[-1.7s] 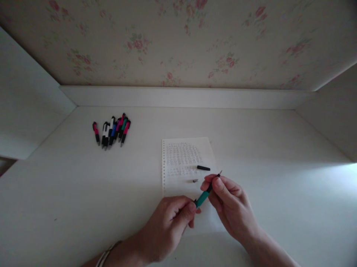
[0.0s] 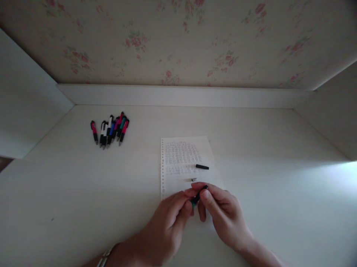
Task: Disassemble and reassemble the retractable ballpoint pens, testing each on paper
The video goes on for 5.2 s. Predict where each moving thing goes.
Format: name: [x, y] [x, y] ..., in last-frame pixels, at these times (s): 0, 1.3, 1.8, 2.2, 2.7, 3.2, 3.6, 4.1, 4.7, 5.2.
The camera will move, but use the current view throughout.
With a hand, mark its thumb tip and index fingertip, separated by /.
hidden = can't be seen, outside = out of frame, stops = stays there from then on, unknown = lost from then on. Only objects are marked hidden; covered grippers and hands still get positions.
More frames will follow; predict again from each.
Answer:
teal pen barrel: [193, 203] [188, 201] [188, 202] [189, 202] [185, 203] [179, 211] [179, 211] [180, 211] [178, 205] [178, 209]
long black pen tube: [201, 193] [198, 193] [198, 193] [199, 194] [201, 190] [211, 180] [216, 166] [197, 171] stops
left hand: [193, 202]/[202, 202] [193, 199]/[201, 212] [193, 199]/[201, 210] [194, 200]/[199, 213] [194, 200]/[198, 209] [193, 200]/[195, 213] [193, 199]/[194, 213] [192, 201]/[194, 213] [190, 197]/[190, 213] [192, 198]/[193, 211]
right hand: [201, 190]/[188, 192] [198, 191]/[202, 175] [197, 192]/[199, 172] [198, 191]/[200, 172] [205, 186]/[204, 169] [217, 174]/[215, 165] [223, 166]/[223, 163] [205, 173]/[202, 173] [206, 173]/[203, 174] [208, 178]/[205, 177]

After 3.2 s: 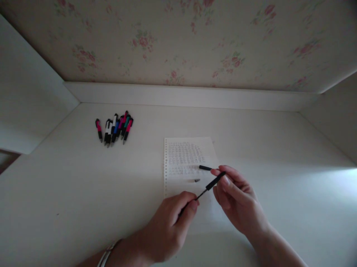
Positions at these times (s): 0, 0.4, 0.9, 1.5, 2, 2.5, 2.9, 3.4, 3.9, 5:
teal pen barrel: [182, 211] [182, 211] [183, 211] [181, 205] [181, 209] [181, 208] [181, 208] [181, 207] hidden [189, 194]
long black pen tube: [215, 181] [220, 167] [201, 172] stops
thin ink refill: [201, 194] [202, 192] [203, 196] [199, 191] [201, 192] [202, 190] [202, 191] [199, 189] [215, 169] [202, 175]
small metal spring: hidden [208, 186] [211, 190] [204, 186] [210, 184] [202, 177] stops
left hand: [197, 200]/[198, 214] [196, 200]/[197, 214] [196, 201]/[197, 214] [194, 197]/[194, 213] [195, 199]/[196, 212] [194, 198]/[194, 211] [194, 198]/[196, 211] [196, 196]/[196, 210] [185, 188]/[191, 196] [197, 203]/[190, 191]
right hand: [222, 175]/[220, 166] [228, 167]/[228, 164] [209, 174]/[205, 173] [210, 174]/[206, 175] [213, 179]/[209, 178] [206, 181]/[202, 180] [205, 177]/[199, 178] [204, 198]/[193, 188] [220, 174]/[214, 169] [201, 185]/[196, 185]

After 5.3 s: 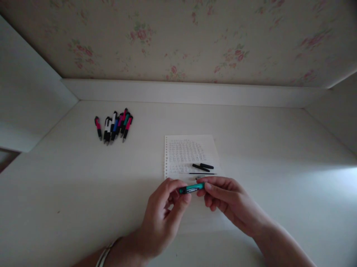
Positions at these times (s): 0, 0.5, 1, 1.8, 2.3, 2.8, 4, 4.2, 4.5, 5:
teal pen barrel: [191, 188] [178, 170] [185, 167] [185, 167] [185, 167] [185, 167] [183, 165] [176, 162] [176, 160] [175, 164]
left hand: [186, 195]/[187, 189] [173, 181]/[181, 174] [175, 179]/[180, 179] [192, 198]/[184, 206] [192, 195]/[183, 204] [191, 195]/[183, 205] [188, 185]/[194, 172] [184, 180]/[184, 173] [172, 172]/[173, 170] [168, 170]/[173, 163]
right hand: [204, 185]/[198, 182] [218, 167]/[217, 166] [219, 165]/[216, 168] [195, 208]/[199, 220] [188, 214]/[194, 227] [187, 213]/[193, 226] [218, 166]/[214, 166] [218, 165]/[215, 165] [223, 162]/[217, 162] [223, 163]/[219, 165]

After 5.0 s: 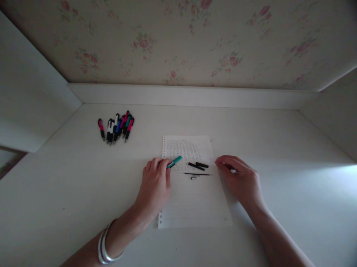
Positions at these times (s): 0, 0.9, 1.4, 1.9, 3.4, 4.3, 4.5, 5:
teal pen barrel: [174, 162] [197, 182] [198, 183] [198, 184] [193, 178] [196, 182] stops
thin ink refill: [198, 174] [198, 174] [198, 174] [198, 174] [196, 172] [223, 163] [222, 167] [222, 169]
left hand: [167, 168]/[172, 162] [197, 192]/[201, 186] [197, 192]/[202, 187] [197, 193]/[201, 187] [193, 186]/[196, 182] [195, 190]/[198, 186] [195, 191]/[199, 187] [196, 191]/[199, 189]
right hand: [219, 162]/[216, 163] [214, 174]/[216, 167] [210, 177]/[212, 168] [210, 178]/[211, 171] [206, 176]/[202, 176] [229, 161]/[231, 159] [231, 163]/[236, 161] [226, 168]/[243, 169]

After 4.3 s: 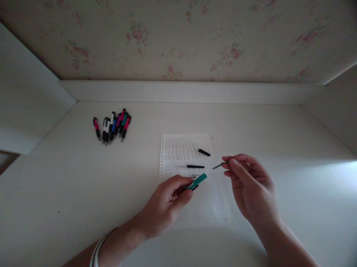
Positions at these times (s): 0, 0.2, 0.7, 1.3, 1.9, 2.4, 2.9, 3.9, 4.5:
teal pen barrel: [195, 182] [195, 183] [197, 184] [197, 183] [196, 184] [183, 197] [181, 197] [175, 197] [178, 194]
thin ink refill: [224, 163] [223, 167] [223, 169] [215, 172] [213, 173] [201, 187] [188, 172] [186, 171] [197, 183]
small metal spring: hidden hidden [195, 175] [195, 175] [195, 175] [195, 175] [195, 175] [198, 173] [203, 177]
left hand: [195, 192]/[198, 186] [195, 192]/[198, 188] [196, 192]/[199, 190] [196, 192]/[200, 191] [196, 193]/[200, 193] [197, 196]/[201, 194] [186, 178]/[187, 190] [184, 176]/[186, 187] [193, 187]/[193, 201]
right hand: [230, 160]/[232, 159] [233, 163]/[237, 160] [227, 168]/[246, 169] [215, 171]/[214, 171] [212, 172]/[211, 174] [197, 189]/[197, 193] [210, 169]/[203, 170] [203, 173]/[198, 173] [210, 171]/[209, 167]

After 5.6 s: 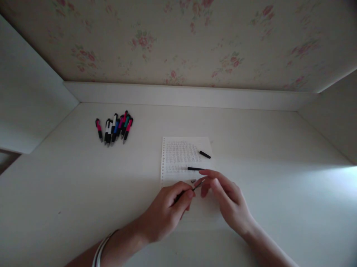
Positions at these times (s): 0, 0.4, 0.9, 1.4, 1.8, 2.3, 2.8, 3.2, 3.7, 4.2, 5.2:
teal pen barrel: [178, 197] [178, 197] [177, 195] [179, 197] [179, 198] [179, 198] [181, 197] [181, 198] [183, 200] [181, 200] [185, 203]
long black pen tube: [195, 169] [196, 169] [220, 156] [216, 172] [213, 174] [209, 177] [201, 185] [198, 187] [198, 190] [199, 189] [201, 193]
left hand: [195, 190]/[192, 205] [194, 191]/[192, 204] [193, 187]/[192, 199] [195, 190]/[193, 203] [195, 190]/[194, 203] [195, 191]/[194, 204] [198, 195]/[197, 201] [199, 196]/[198, 203] [199, 198]/[199, 201] [193, 191]/[188, 212] [199, 200]/[197, 200]
right hand: [207, 181]/[198, 174] [203, 171]/[198, 168] [225, 166]/[221, 159] [224, 167]/[217, 167] [222, 169]/[214, 169] [215, 172]/[209, 172] [205, 181]/[199, 183] [201, 183]/[197, 185] [199, 186]/[202, 193] [199, 190]/[193, 183] [194, 194]/[198, 199]

